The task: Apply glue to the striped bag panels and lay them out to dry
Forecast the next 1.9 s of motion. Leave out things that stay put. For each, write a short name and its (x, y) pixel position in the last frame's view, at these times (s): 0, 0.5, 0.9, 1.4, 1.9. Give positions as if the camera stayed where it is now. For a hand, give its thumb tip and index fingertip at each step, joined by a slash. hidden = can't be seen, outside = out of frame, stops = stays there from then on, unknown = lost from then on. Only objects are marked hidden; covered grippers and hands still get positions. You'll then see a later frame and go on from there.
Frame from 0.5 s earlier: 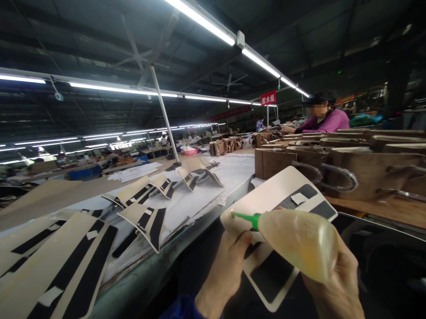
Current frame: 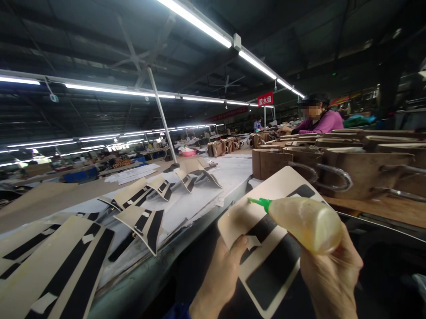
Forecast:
yellow glue bottle with green nozzle: (303, 222) (285, 240) (288, 229) (297, 221) (301, 217)
beige panel with black stripes: (270, 237) (267, 232) (264, 244) (259, 245) (256, 256)
left hand: (245, 232)/(242, 217) (246, 233)/(250, 219) (240, 241)/(237, 229) (228, 245)/(226, 238) (222, 254)/(222, 252)
right hand: (284, 228)/(307, 215) (274, 242)/(287, 224) (276, 234)/(289, 222) (282, 226)/(300, 218) (292, 223)/(310, 214)

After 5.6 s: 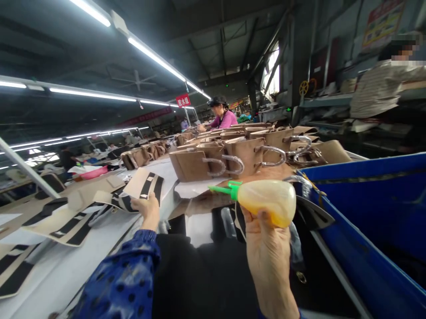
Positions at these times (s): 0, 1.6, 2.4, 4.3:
yellow glue bottle with green nozzle: (264, 200) (259, 210) (244, 211) hidden
beige panel with black stripes: hidden outside outside (162, 296)
left hand: (159, 186)/(149, 182) outside/(147, 287) outside (126, 315)/(136, 273)
right hand: (262, 201)/(268, 186) (261, 219)/(255, 188) (242, 218)/(242, 194) unknown

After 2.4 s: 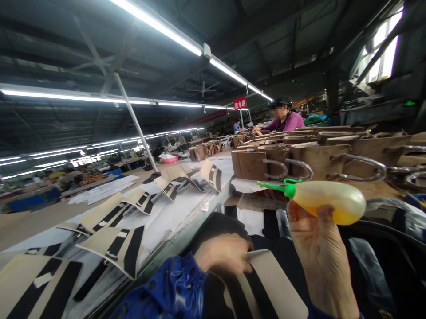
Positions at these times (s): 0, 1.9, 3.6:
yellow glue bottle with green nozzle: (325, 200) hidden (262, 217)
beige panel with black stripes: (256, 291) (249, 235) (234, 253)
left hand: (248, 269)/(248, 263) (229, 235)/(231, 218) (203, 258)/(202, 253)

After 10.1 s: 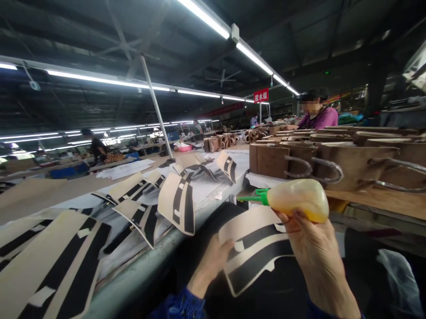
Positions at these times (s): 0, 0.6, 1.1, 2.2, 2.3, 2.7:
yellow glue bottle with green nozzle: (295, 199) (262, 235) (276, 225) (282, 208) (295, 202) (276, 216)
beige panel with black stripes: (256, 246) (272, 219) (277, 226) (249, 234) (247, 236) (246, 244)
left hand: (237, 237)/(234, 232) (244, 225)/(244, 209) (247, 222)/(252, 220) (228, 226)/(225, 215) (223, 231)/(222, 222) (215, 232)/(208, 223)
right hand: (293, 204)/(293, 193) (257, 241)/(258, 213) (264, 235)/(267, 209) (272, 218)/(284, 203) (282, 208)/(297, 196) (267, 227)/(276, 206)

